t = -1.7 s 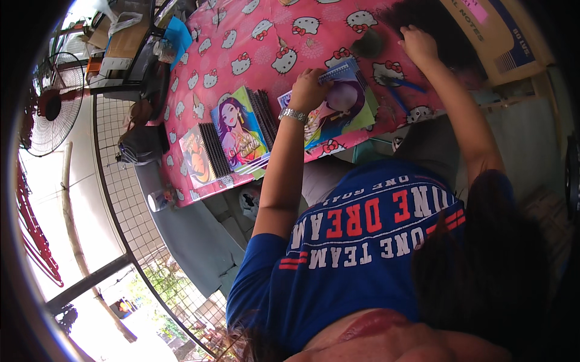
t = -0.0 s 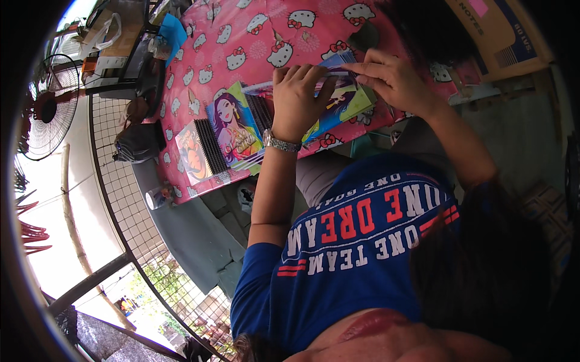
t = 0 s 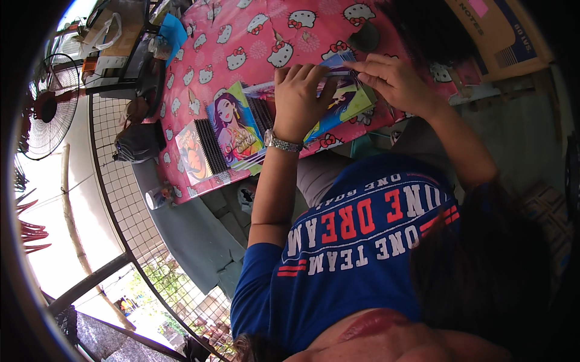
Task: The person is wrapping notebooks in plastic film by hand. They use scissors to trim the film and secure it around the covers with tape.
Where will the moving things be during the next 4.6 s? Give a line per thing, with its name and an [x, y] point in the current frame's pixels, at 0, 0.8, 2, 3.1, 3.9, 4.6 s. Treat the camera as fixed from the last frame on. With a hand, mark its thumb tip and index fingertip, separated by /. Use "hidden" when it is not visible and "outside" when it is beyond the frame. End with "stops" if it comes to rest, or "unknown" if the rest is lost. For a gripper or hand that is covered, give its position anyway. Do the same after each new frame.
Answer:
dark green rubber pad: [364, 38] [352, 39] [341, 79] [312, 73] [298, 73] [368, 38]
notebook with cartoon girl cover: [301, 81] [303, 94] [307, 90] [313, 92] [319, 90] [306, 64]
black spiral binding coil: hidden hidden [375, 98] [351, 94] [329, 88] [299, 48]
left hand: [332, 79]/[328, 69] [332, 98]/[312, 90] [337, 102]/[320, 89] [308, 97]/[290, 86] [292, 95]/[277, 87] [271, 90]/[263, 85]
right hand: [365, 80]/[346, 67] [352, 57]/[349, 42] [361, 94]/[335, 86] [320, 85]/[302, 81] [304, 75]/[284, 84] [398, 95]/[395, 69]

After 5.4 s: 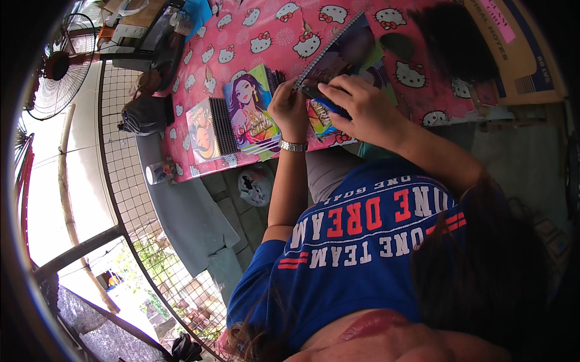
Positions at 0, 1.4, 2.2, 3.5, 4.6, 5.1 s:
blue-handled pliers: [326, 101] [420, 79] stops
stack of spiral notebooks: [252, 110] [267, 123] [304, 49] [360, 76] [192, 136] [198, 126]
notebook with cartoon girl cover: [339, 58] [260, 118] [319, 59] hidden [179, 140] [185, 129]
left hand: [300, 88]/[297, 78] [237, 117]/[249, 121] [288, 101]/[267, 71] [346, 122]/[340, 93] [176, 138]/[182, 137] [178, 132]/[185, 134]
right hand: [331, 120]/[320, 87] [273, 134]/[293, 119] [359, 80]/outside [401, 106]/[384, 60] [184, 137]/[202, 131] [278, 73]/[278, 67]

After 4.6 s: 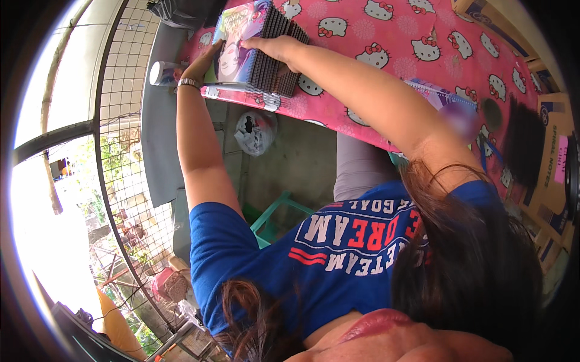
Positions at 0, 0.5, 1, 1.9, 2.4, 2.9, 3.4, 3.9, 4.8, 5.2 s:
dark green rubber pad: [491, 114] [491, 114] [491, 114] [491, 114] [491, 114] [491, 114] [491, 114] [491, 114] [481, 145] [496, 167]
stack of spiral notebooks: [251, 47] [256, 40] [271, 45] stops
notebook with cartoon girl cover: [236, 43] [240, 34] [249, 35] stops
notebook with cartoon girl cover: [442, 109] [442, 109] [442, 109] [426, 119] [442, 107] [454, 102] [453, 103] [451, 110] [439, 114] [442, 121]
black spiral binding coil: hidden hidden hidden hidden hidden hidden [492, 149] [488, 160] [482, 177] [486, 184]
left hand: [219, 38]/[223, 42] [224, 34]/[227, 41] [266, 55]/[241, 30] [442, 91]/[441, 82] [459, 118]/[469, 115] [468, 124]/[472, 117] [468, 127]/[472, 120] [467, 138]/[479, 132] [453, 146]/[453, 124] [452, 151]/[455, 131]
right hand: [242, 43]/[261, 48] [413, 61]/[404, 50] [515, 129]/[525, 129] [517, 138]/[518, 126] [480, 158]/[484, 125] [491, 140]/[493, 131] [482, 147]/[486, 140] [482, 149]/[483, 139] [476, 154]/[463, 124] [486, 176]/[477, 147]

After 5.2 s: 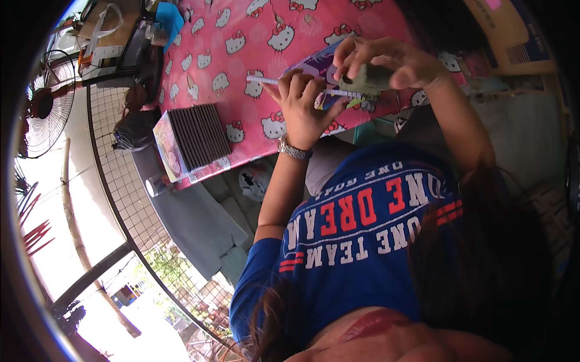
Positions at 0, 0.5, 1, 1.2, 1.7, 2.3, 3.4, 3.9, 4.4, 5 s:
dark green rubber pad: [366, 78] [357, 75] [347, 70] [338, 62] [336, 69] [323, 37] [333, 47] [322, 62] [319, 79] [360, 16]
notebook with cartoon girl cover: [308, 89] [308, 81] [313, 85] [312, 82] [322, 87] [329, 85] [323, 102] [337, 98] [343, 101] [308, 58]
black spiral binding coil: [385, 98] [381, 99] [384, 98] [381, 90] [371, 96] [359, 83] hidden [359, 95] [348, 102] [294, 55]
left hand: [346, 99]/[324, 84] [345, 99]/[327, 80] [342, 96]/[324, 83] [335, 92]/[307, 76] [326, 92]/[309, 78] [301, 87]/[290, 79] [304, 104]/[294, 95] [310, 102]/[295, 93] [314, 101]/[299, 89] [279, 91]/[269, 84]
right hand: [373, 93]/[342, 79] [376, 94]/[342, 81] [360, 85]/[336, 73] [346, 82]/[324, 72] [344, 79]/[314, 73] [323, 57]/[312, 37] [316, 100]/[312, 92] [338, 73]/[316, 56] [334, 78]/[297, 73] [370, 32]/[369, 8]

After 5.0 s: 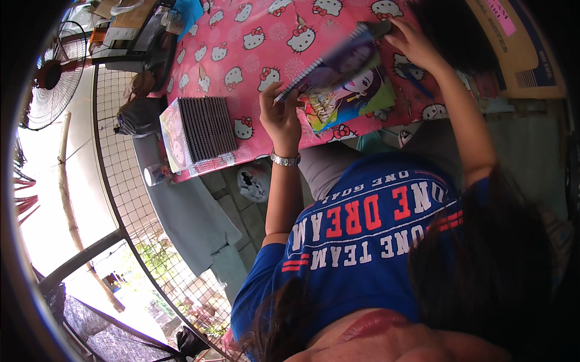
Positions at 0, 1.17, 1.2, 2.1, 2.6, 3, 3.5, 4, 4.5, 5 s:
blue-handled pliers: [415, 80] [316, 122] [319, 123] [314, 119] [405, 70] [412, 73] stops
notebook with cartoon girl cover: [333, 63] [314, 61] [313, 61] [307, 59] [258, 110] [260, 105] stops
notebook with cartoon girl cover: [347, 95] [347, 95] [347, 95] [347, 95] [347, 95] [351, 88] [350, 60] [344, 75] [337, 83] [326, 92]
black spiral binding coil: [321, 58] [301, 56] [299, 57] [292, 55] [237, 117] [243, 115] stops
left hand: [296, 93]/[287, 85] [283, 93]/[280, 87] [278, 94]/[276, 87] [275, 101]/[269, 86] [250, 135]/[242, 132] [337, 64]/[334, 55] [327, 77]/[329, 65] [341, 80]/[340, 75] [351, 86]/[349, 75] [360, 95]/[357, 82]
right hand: [387, 45]/[387, 21] [324, 117]/[308, 114] [326, 118]/[311, 111] [326, 120]/[309, 107] [398, 73]/[405, 62] [416, 24]/[419, 20] [377, 84]/[373, 50] [382, 69]/[370, 60] [382, 86]/[367, 75] [370, 91]/[360, 67]

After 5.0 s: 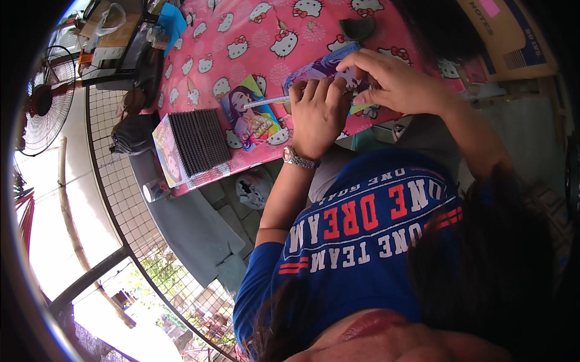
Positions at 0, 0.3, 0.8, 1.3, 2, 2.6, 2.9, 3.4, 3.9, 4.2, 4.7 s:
dark green rubber pad: [358, 29] [349, 26] [362, 80] [344, 87] [335, 77] [337, 78] [336, 80] [302, 85] [356, 26] stops
blue-handled pliers: [394, 67] [394, 67] hidden hidden hidden hidden hidden hidden hidden [397, 70] [311, 101]
notebook with cartoon girl cover: [299, 98] [303, 97] [302, 99] [305, 95] [302, 96] [318, 95] [318, 103] [319, 99] [309, 73] [286, 69] [297, 59]
black spiral binding coil: hidden hidden [387, 99] [380, 107] [372, 96] [363, 98] [361, 103] [346, 94] [315, 59] [300, 46] [296, 51]
left hand: [347, 93]/[342, 81] [344, 98]/[337, 85] [342, 105]/[324, 92] [342, 108]/[324, 92] [332, 101]/[310, 88] [331, 103]/[310, 89] [324, 103]/[304, 91] [303, 99]/[286, 90] [285, 89]/[275, 79] [269, 90]/[267, 86] [281, 91]/[277, 91]
right hand: [356, 89]/[343, 66] [341, 30]/[351, 17] [376, 96]/[345, 89] [372, 96]/[336, 87] [354, 86]/[324, 81] [368, 86]/[325, 83] [343, 88]/[311, 85] [320, 83]/[292, 85] [359, 35]/[359, 12] [390, 76]/[393, 57] [319, 104]/[303, 90]

